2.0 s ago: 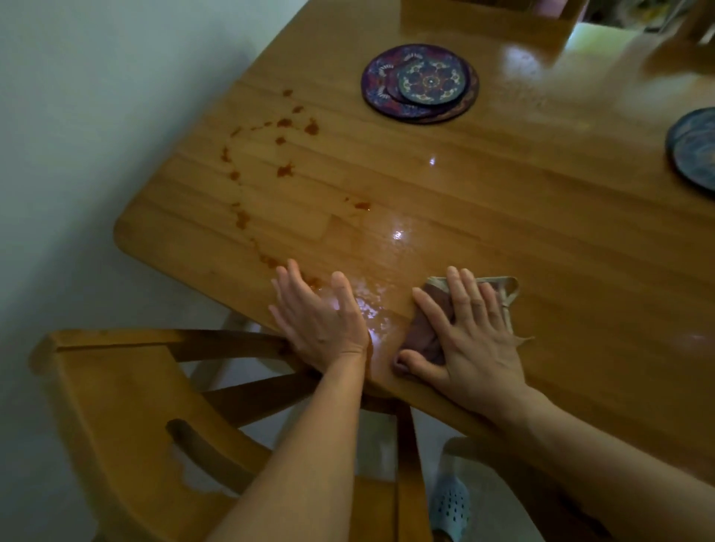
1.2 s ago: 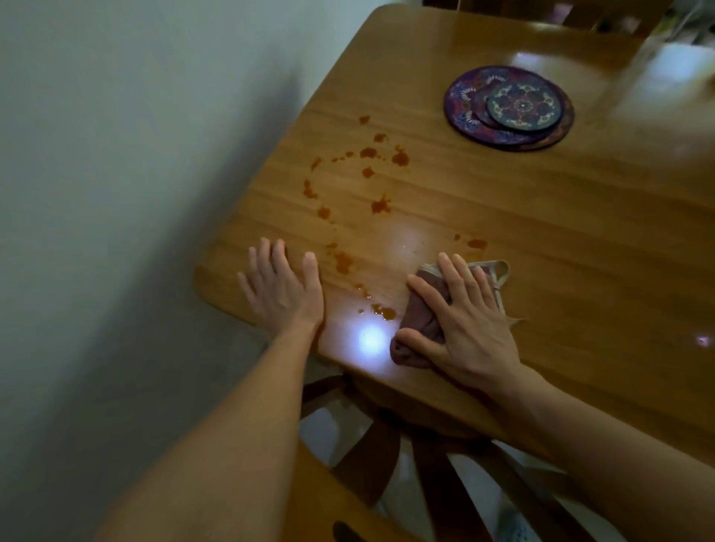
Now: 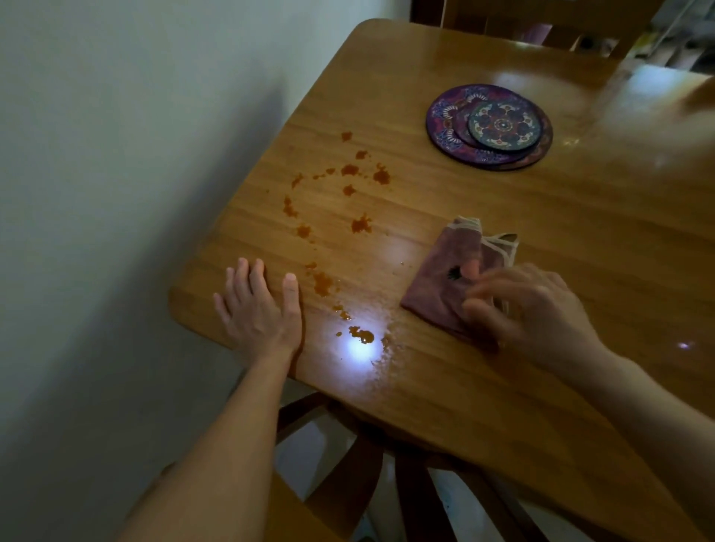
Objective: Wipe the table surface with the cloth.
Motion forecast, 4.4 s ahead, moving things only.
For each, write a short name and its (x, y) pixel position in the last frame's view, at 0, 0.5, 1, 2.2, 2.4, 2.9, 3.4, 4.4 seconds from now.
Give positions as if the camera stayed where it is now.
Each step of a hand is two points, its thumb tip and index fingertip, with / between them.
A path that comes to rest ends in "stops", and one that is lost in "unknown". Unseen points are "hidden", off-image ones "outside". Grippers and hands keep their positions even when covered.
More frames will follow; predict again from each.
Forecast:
mauve cleaning cloth: (456, 279) (378, 300) (386, 318) (393, 289) (265, 273) (363, 275) (423, 283) (341, 284)
left hand: (285, 275)/(255, 261) (277, 273)/(255, 259) (274, 272)/(253, 258) (268, 273)/(236, 254) (262, 275)/(230, 256) (270, 272)/(250, 256) (251, 253)/(241, 250) (281, 246)/(247, 239)
right hand: (468, 301)/(466, 293) (368, 313)/(368, 268) (366, 326)/(395, 282) (388, 295)/(404, 259) (274, 290)/(267, 259) (369, 281)/(362, 245) (433, 287)/(421, 258) (329, 248)/(306, 252)

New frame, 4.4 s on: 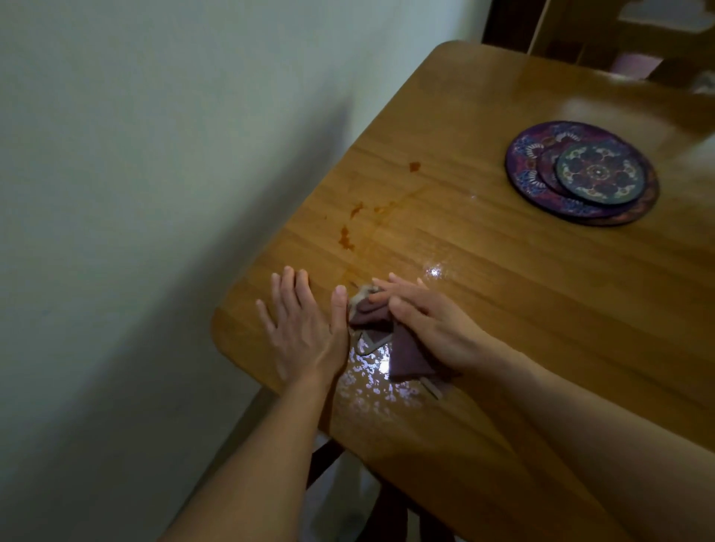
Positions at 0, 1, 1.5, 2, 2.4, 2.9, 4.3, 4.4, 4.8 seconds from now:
mauve cleaning cloth: (397, 341) (393, 328) (427, 188) (348, 304) (457, 342) (335, 282) (454, 400) (456, 399) outside
left hand: (336, 287)/(299, 270) (329, 285)/(297, 269) (333, 286)/(297, 267) (315, 285)/(275, 264) (324, 284)/(292, 264) (324, 285)/(293, 263) (376, 328)/(341, 288) (426, 359)/(398, 312) outside/(695, 401)
right hand: (389, 300)/(362, 299) (369, 347)/(379, 291) (445, 159)/(446, 150) (332, 328)/(319, 286) (439, 311)/(447, 260) (324, 280)/(323, 250) (451, 405)/(456, 359) (449, 410)/(452, 362) outside

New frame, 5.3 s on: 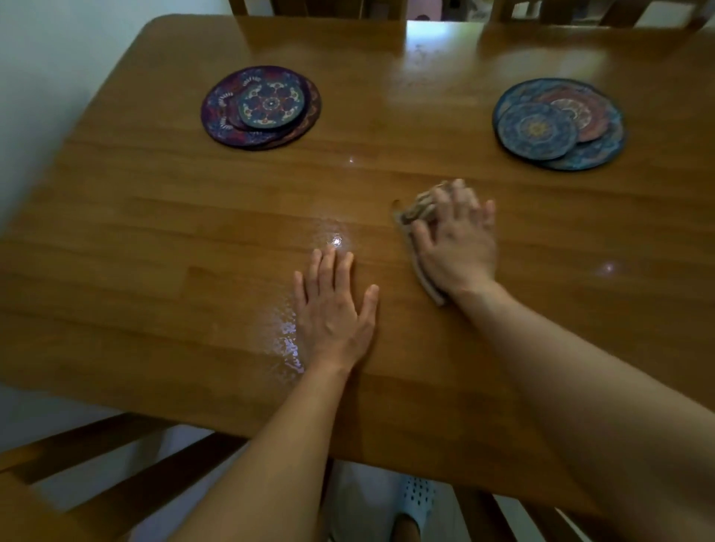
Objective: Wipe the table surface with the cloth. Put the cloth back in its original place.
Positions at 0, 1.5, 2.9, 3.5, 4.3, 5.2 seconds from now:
mauve cleaning cloth: (427, 224) outside outside outside outside outside
left hand: (370, 286)/(346, 253) outside outside outside outside outside
right hand: (420, 224)/(439, 194) outside outside outside outside outside

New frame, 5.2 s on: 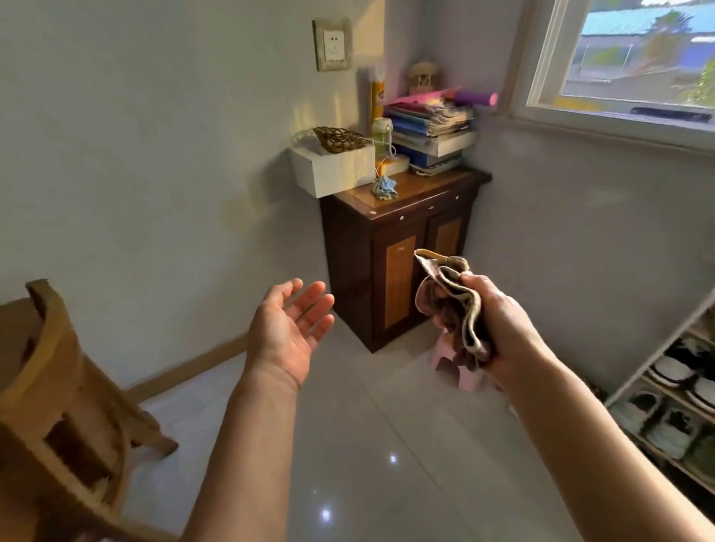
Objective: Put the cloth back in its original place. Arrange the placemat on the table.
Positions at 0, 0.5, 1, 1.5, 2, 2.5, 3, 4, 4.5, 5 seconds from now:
mauve cleaning cloth: (451, 304) (412, 207) (376, 193) (368, 199) (369, 185) (371, 160) hidden hidden hidden hidden
left hand: (294, 286)/(305, 282) (327, 201)/(333, 199) (324, 174)/(330, 174) (322, 180)/(328, 180) (302, 171)/(307, 170) (225, 191)/(231, 188) outside outside outside outside
right hand: (458, 277)/(439, 288) (414, 189)/(402, 201) (376, 180)/(377, 186) (366, 185)/(376, 181) (347, 159)/(342, 156) (291, 160)/(281, 160) (80, 231)/(61, 236) outside outside outside

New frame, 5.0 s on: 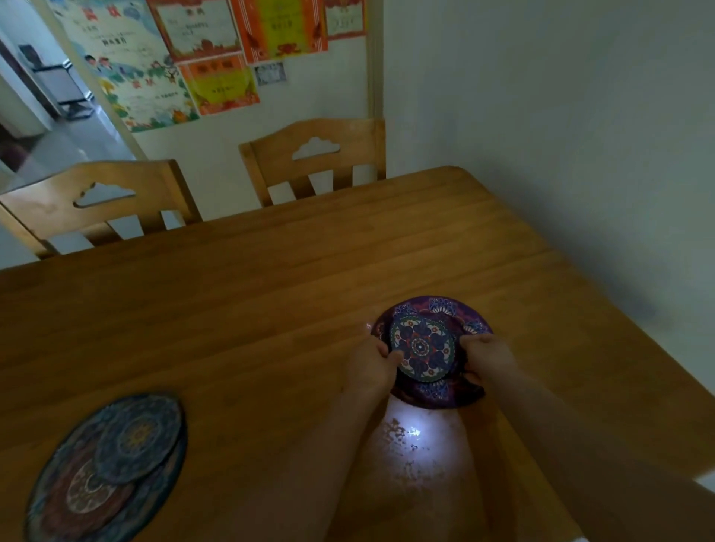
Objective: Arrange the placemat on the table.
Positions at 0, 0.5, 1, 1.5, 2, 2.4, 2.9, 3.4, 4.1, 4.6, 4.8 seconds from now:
small green-rimmed floral coaster: (421, 346) (392, 343) (382, 336) (296, 253) (281, 249) (221, 265) (124, 274) stops
small purple coaster: (451, 332) (439, 330) (416, 294) (346, 225) stops
small blue coaster: (137, 437) (137, 437) (137, 437) (137, 437) (137, 437) (137, 437) (137, 437) (137, 437) (145, 442) (142, 496) (138, 515)
small red coaster: (85, 489) (85, 489) (85, 489) (85, 489) (85, 489) (85, 489) (85, 489) (85, 489) (116, 500) outside outside
left hand: (400, 349)/(390, 355) (376, 345)/(357, 329) (365, 326)/(351, 316) (279, 261)/(273, 261) (271, 258)/(267, 254) (203, 275)/(192, 270) (107, 281)/(108, 287) (95, 335)/(95, 327) (88, 472)/(87, 457) outside outside
right hand: (465, 342)/(464, 348) (462, 328)/(466, 326) (438, 290)/(436, 288) (352, 237)/(359, 229) (346, 231)/(355, 229) (279, 257)/(269, 256) (214, 277)/(202, 282) (158, 353)/(154, 353) (146, 420)/(168, 393) (152, 468)/(155, 460) (146, 487)/(150, 476)

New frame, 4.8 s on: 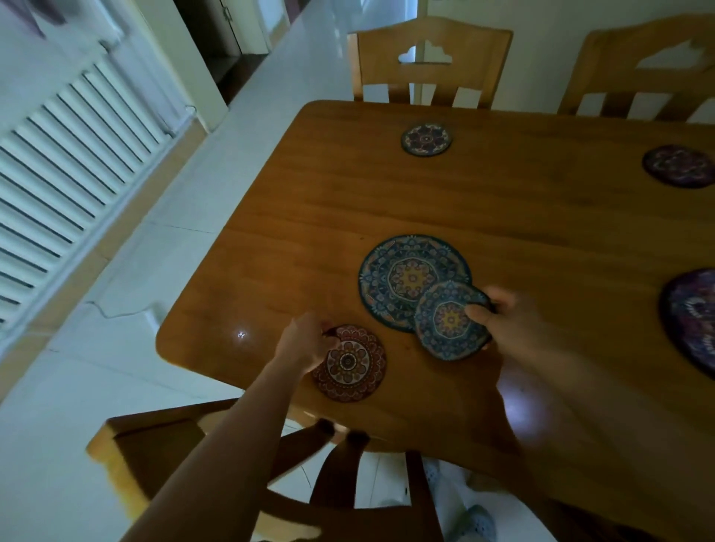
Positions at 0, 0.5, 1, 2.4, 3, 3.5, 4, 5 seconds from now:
large purple round placemat: (693, 318) (693, 318) (693, 318) (699, 316) (545, 256) (555, 256) (564, 257) (538, 243)
large red-brown round placemat: outside outside outside outside outside (711, 289) stops
small blue coaster: (452, 320) (523, 356) (696, 451) outside stops
large blue round placemat: (413, 280) (413, 280) (413, 280) (413, 280) (413, 280) (413, 280) (413, 280) (412, 227)
left hand: (338, 340)/(334, 332) (442, 307)/(434, 297) (580, 348)/(577, 343) (689, 288)/(663, 276) (528, 260)/(507, 258) (544, 261)/(516, 259) (476, 262)/(464, 248) (376, 226)/(371, 226)
right hand: (468, 304)/(467, 299) (560, 355)/(558, 342) outside outside outside outside (591, 301)/(590, 299) (526, 279)/(528, 279)

